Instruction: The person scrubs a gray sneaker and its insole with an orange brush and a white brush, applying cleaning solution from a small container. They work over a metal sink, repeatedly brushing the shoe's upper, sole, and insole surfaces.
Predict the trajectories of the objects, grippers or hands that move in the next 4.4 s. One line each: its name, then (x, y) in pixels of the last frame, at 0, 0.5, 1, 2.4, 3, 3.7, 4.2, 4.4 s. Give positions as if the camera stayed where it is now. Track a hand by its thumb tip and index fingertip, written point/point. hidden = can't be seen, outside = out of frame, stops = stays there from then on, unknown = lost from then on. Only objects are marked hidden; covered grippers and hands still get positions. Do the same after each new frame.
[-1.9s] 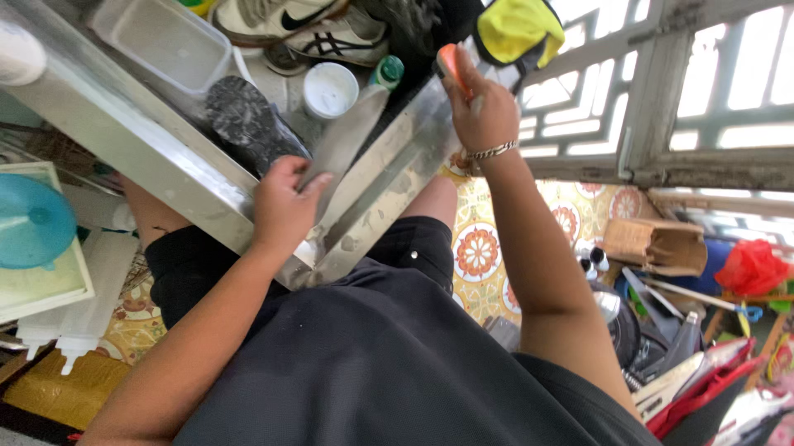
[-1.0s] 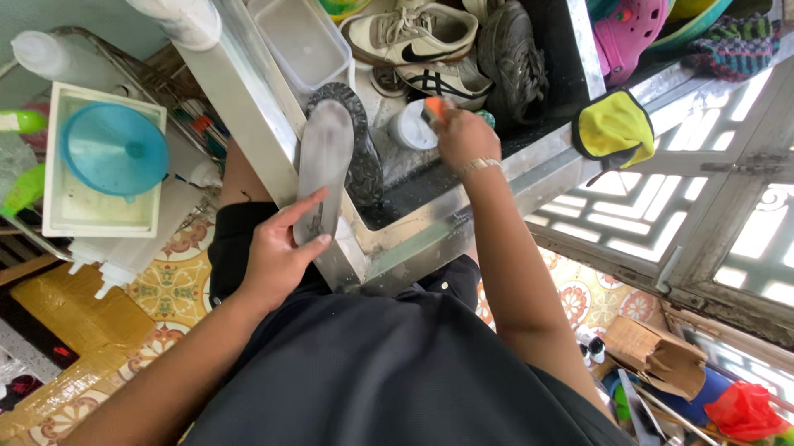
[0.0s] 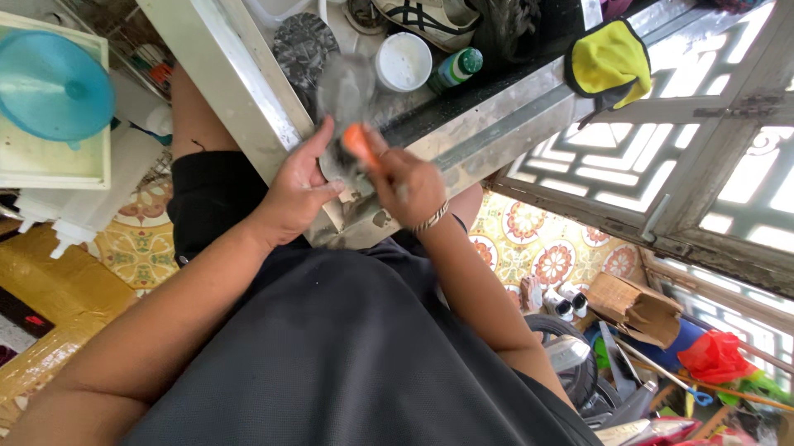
orange scrub brush: (362, 147) (350, 175) (338, 189) (338, 179) (353, 167) (342, 170) (359, 154) (351, 160)
right hand: (358, 173)/(357, 131) (359, 194)/(354, 149) (353, 202)/(347, 156) (350, 195)/(344, 151) (352, 188)/(350, 145) (350, 189)/(349, 143) (360, 180)/(360, 136) (345, 191)/(343, 146)

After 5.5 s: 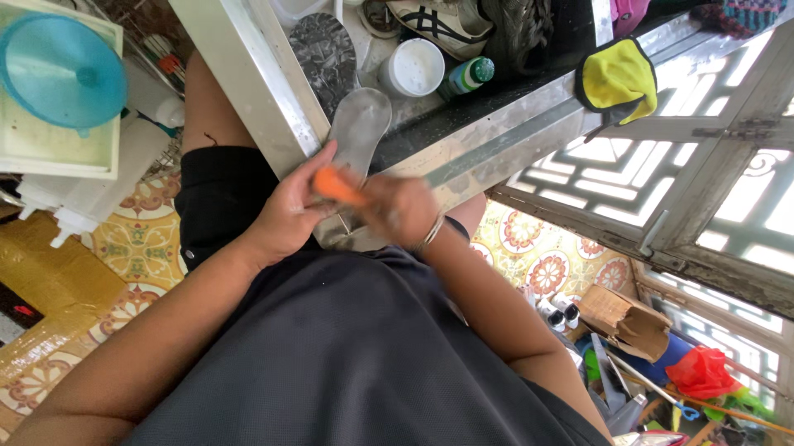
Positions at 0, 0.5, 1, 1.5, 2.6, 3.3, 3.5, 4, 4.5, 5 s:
gray insole: (354, 146) (355, 154) (347, 143) (343, 134) (325, 112) (327, 129) (339, 138) (343, 159) (343, 164) (346, 158)
orange scrub brush: (339, 187) (329, 195) (367, 174) (373, 172) (421, 66) (355, 144) (337, 163) (351, 158) (357, 156) (335, 180)
left hand: (337, 204)/(335, 144) (336, 208)/(336, 143) (338, 196)/(346, 145) (336, 200)/(339, 136) (310, 173)/(315, 133) (324, 184)/(308, 130) (330, 193)/(321, 135) (321, 196)/(332, 149) (320, 194)/(330, 152) (316, 202)/(326, 150)
right hand: (351, 204)/(340, 162) (359, 203)/(344, 161) (370, 194)/(370, 151) (378, 197)/(366, 153) (420, 75)/(428, 58) (358, 160)/(363, 123) (340, 191)/(335, 142) (350, 189)/(345, 142) (357, 178)/(354, 134) (345, 196)/(337, 154)

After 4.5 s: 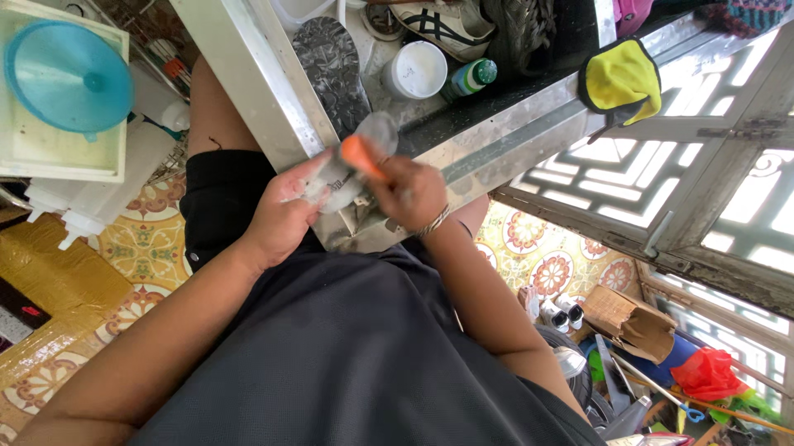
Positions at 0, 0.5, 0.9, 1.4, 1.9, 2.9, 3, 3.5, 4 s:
gray insole: (349, 166) (351, 160) (345, 169) (349, 163) (346, 162) (344, 169) (333, 161) (348, 123) (271, 147)
orange scrub brush: (362, 159) (340, 182) (360, 158) (354, 168) (325, 190) (380, 148) (428, 137) (403, 122) (427, 68)
left hand: (326, 196)/(336, 154) (322, 204)/(332, 151) (327, 197)/(331, 153) (322, 201)/(322, 148) (318, 202)/(318, 141) (318, 195)/(310, 139) (315, 187)/(302, 126) (343, 147)/(338, 100) (251, 167)/(231, 142)
right hand: (363, 180)/(359, 137) (351, 197)/(342, 156) (350, 187)/(350, 144) (354, 186)/(354, 145) (341, 201)/(339, 161) (380, 174)/(390, 137) (413, 148)/(418, 133) (371, 151)/(383, 116) (424, 79)/(441, 48)

